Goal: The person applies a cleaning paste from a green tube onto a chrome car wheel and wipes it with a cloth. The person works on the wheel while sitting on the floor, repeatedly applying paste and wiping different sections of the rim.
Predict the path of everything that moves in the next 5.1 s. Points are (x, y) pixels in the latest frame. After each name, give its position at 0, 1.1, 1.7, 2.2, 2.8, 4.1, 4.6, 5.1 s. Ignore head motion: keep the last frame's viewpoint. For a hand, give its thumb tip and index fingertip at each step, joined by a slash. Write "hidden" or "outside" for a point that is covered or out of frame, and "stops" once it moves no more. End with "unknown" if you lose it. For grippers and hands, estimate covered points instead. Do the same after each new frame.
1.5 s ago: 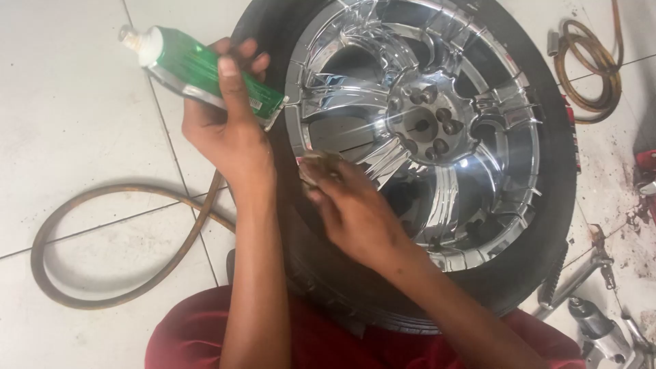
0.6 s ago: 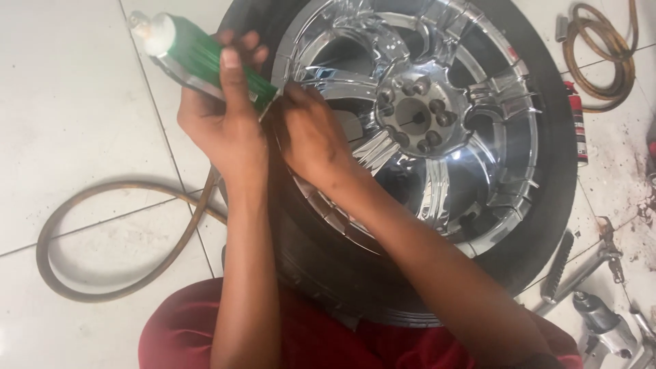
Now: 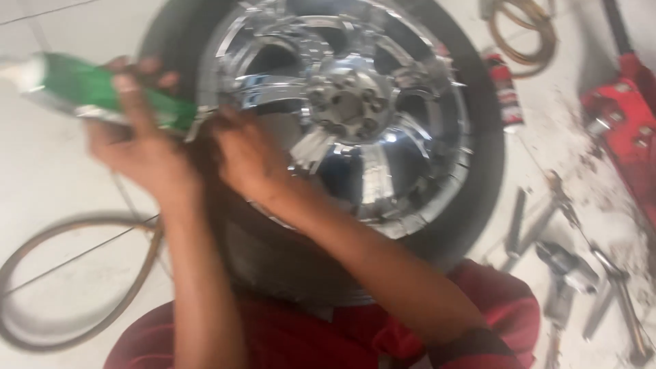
green paste tube: (102, 92) (220, 157) (291, 164) (290, 158) (281, 153) (267, 156) (271, 157) (273, 157)
beige wiping cloth: hidden (407, 222) (394, 206) (345, 141) (337, 143) (346, 134) (340, 145) (338, 142)
left hand: (124, 79)/(122, 63) (239, 145)/(238, 133) (300, 165)/(307, 148) (297, 162)/(302, 164) (289, 161)/(297, 148) (274, 144)/(286, 139) (279, 145)/(288, 142) (281, 146)/(290, 142)
right hand: (225, 151)/(212, 130) (407, 244)/(408, 230) (398, 171)/(398, 175) (348, 145)/(351, 113) (342, 149)/(334, 128) (342, 144)/(363, 100) (337, 156)/(350, 116) (342, 154)/(348, 117)

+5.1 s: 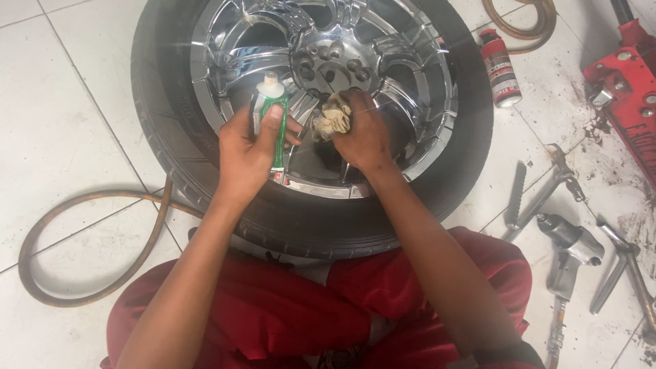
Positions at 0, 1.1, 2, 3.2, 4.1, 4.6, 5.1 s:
green paste tube: (272, 121) (270, 119) (280, 117) (277, 119) (273, 116) (269, 119) (283, 128)
beige wiping cloth: (332, 119) (325, 141) hidden (328, 123) (349, 137) (342, 129) (340, 105)
left hand: (277, 108)/(286, 109) (276, 106)/(286, 105) (286, 106)/(296, 109) (281, 108)/(294, 108) (277, 104)/(290, 99) (276, 107)/(287, 114) (289, 114)/(302, 117)
right hand: (337, 130)/(340, 95) (334, 149)/(366, 95) (344, 96)/(356, 107) (356, 129)/(325, 117) (352, 164)/(346, 155) (347, 147)/(345, 111) (329, 141)/(332, 131)

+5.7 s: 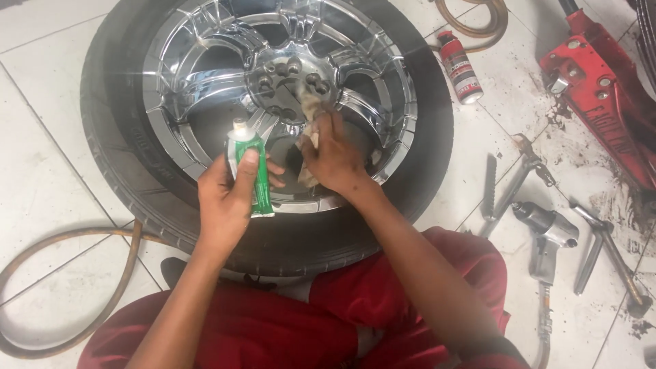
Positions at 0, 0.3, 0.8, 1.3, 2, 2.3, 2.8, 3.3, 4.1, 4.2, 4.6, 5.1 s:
beige wiping cloth: (312, 128) (313, 140) (309, 143) (315, 164) (316, 151) (312, 138) (306, 134) (304, 135) (310, 166) (307, 162) (316, 156) (325, 167)
left hand: (252, 153)/(266, 158) (254, 154)/(267, 159) (254, 157)/(267, 161) (257, 163)/(270, 167) (251, 154)/(265, 154) (258, 155)/(273, 152) (251, 154)/(268, 154) (249, 156)/(266, 159) (247, 151)/(264, 156) (247, 151)/(263, 158) (246, 153)/(263, 157) (242, 162)/(262, 162)
right hand: (303, 142)/(319, 116) (302, 153)/(323, 131) (301, 150)/(324, 124) (307, 147)/(322, 129) (307, 160)/(345, 115) (301, 147)/(334, 100) (297, 146)/(320, 104) (295, 149)/(318, 101) (304, 189)/(322, 108) (301, 179)/(321, 102) (298, 149)/(328, 104) (321, 188)/(332, 115)

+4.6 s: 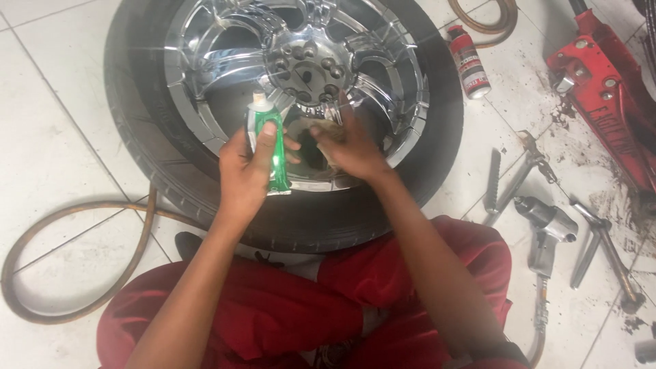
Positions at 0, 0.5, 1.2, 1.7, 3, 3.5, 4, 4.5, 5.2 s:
beige wiping cloth: (330, 138) (339, 149) (324, 132) (321, 132) (326, 131) (321, 130) (320, 135) (324, 135) (346, 155)
right hand: (313, 130)/(344, 89) (334, 170)/(348, 99) (323, 144)/(340, 97) (323, 141)/(332, 102) (318, 145)/(328, 97) (311, 150)/(336, 89) (310, 169)/(334, 92) (323, 144)/(335, 100) (350, 181)/(343, 149)

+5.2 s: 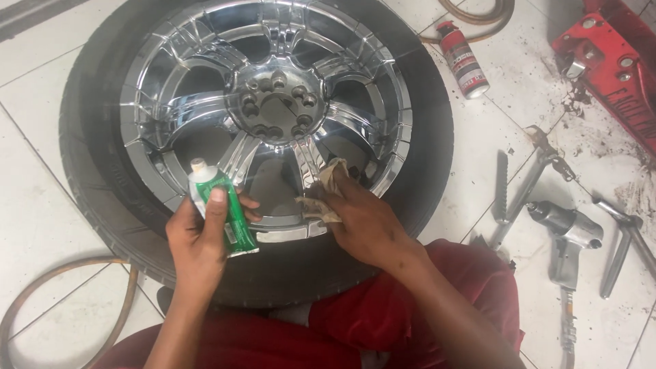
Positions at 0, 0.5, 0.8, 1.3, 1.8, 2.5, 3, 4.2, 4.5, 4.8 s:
green paste tube: (221, 210) (220, 210) (223, 212) (225, 227) (229, 249) (218, 251) (186, 248) (309, 172) (322, 172) (326, 171)
beige wiping cloth: (324, 195) (294, 158) (318, 207) (316, 170) (328, 186) (330, 184) (320, 225) (384, 157) (398, 155) (385, 168)
chrome car wheel with tire: (266, 115) (266, 115) (266, 115) (266, 115) (266, 115) (275, 114) (305, 135) (293, 117) stops
left hand: (220, 191)/(237, 195) (217, 193)/(235, 195) (221, 195)/(237, 197) (212, 211)/(231, 204) (210, 240)/(223, 237) (195, 234)/(209, 237) (157, 228)/(185, 237) (316, 169)/(313, 155) (331, 180)/(328, 157) (333, 180)/(330, 156)
right hand: (331, 222)/(319, 188) (306, 189)/(294, 139) (326, 228)/(317, 193) (319, 186)/(322, 152) (335, 205)/(339, 177) (324, 197)/(336, 177) (315, 241)/(331, 204) (382, 138)/(379, 119) (411, 125)/(405, 113) (383, 154)/(380, 137)

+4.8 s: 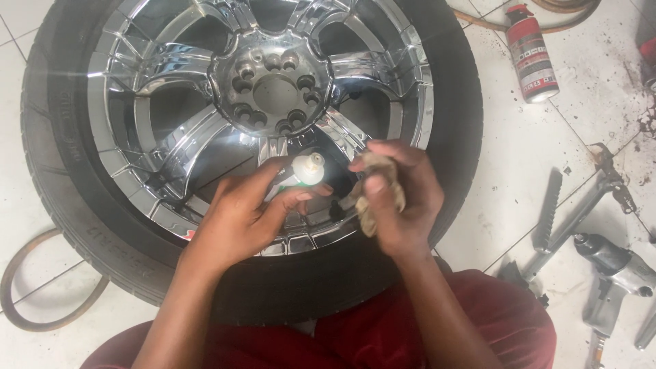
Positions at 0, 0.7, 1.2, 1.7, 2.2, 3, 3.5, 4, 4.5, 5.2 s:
green paste tube: (301, 179) (313, 193) (314, 193) (307, 186) (265, 152) (237, 161) (220, 166) (225, 171) (176, 176) (160, 179)
beige wiping cloth: (377, 191) (364, 216) (365, 217) (368, 215) (427, 181) (491, 143) (483, 153) hidden hidden hidden
left hand: (308, 193)/(311, 161) (300, 208)/(309, 193) (296, 211)/(311, 196) (299, 202)/(305, 191) (271, 148)/(282, 135) (253, 158)/(253, 141) (235, 158)/(233, 150) (239, 164)/(241, 158) (204, 156)/(215, 151) (153, 175)/(183, 164)
right hand: (379, 174)/(381, 148) (325, 205)/(337, 169) (324, 208)/(334, 176) (331, 208)/(337, 181) (406, 173)/(379, 133) (505, 137)/(522, 96) (495, 148)/(504, 104) (399, 263)/(361, 221) (357, 269)/(346, 233) (335, 281)/(344, 230)

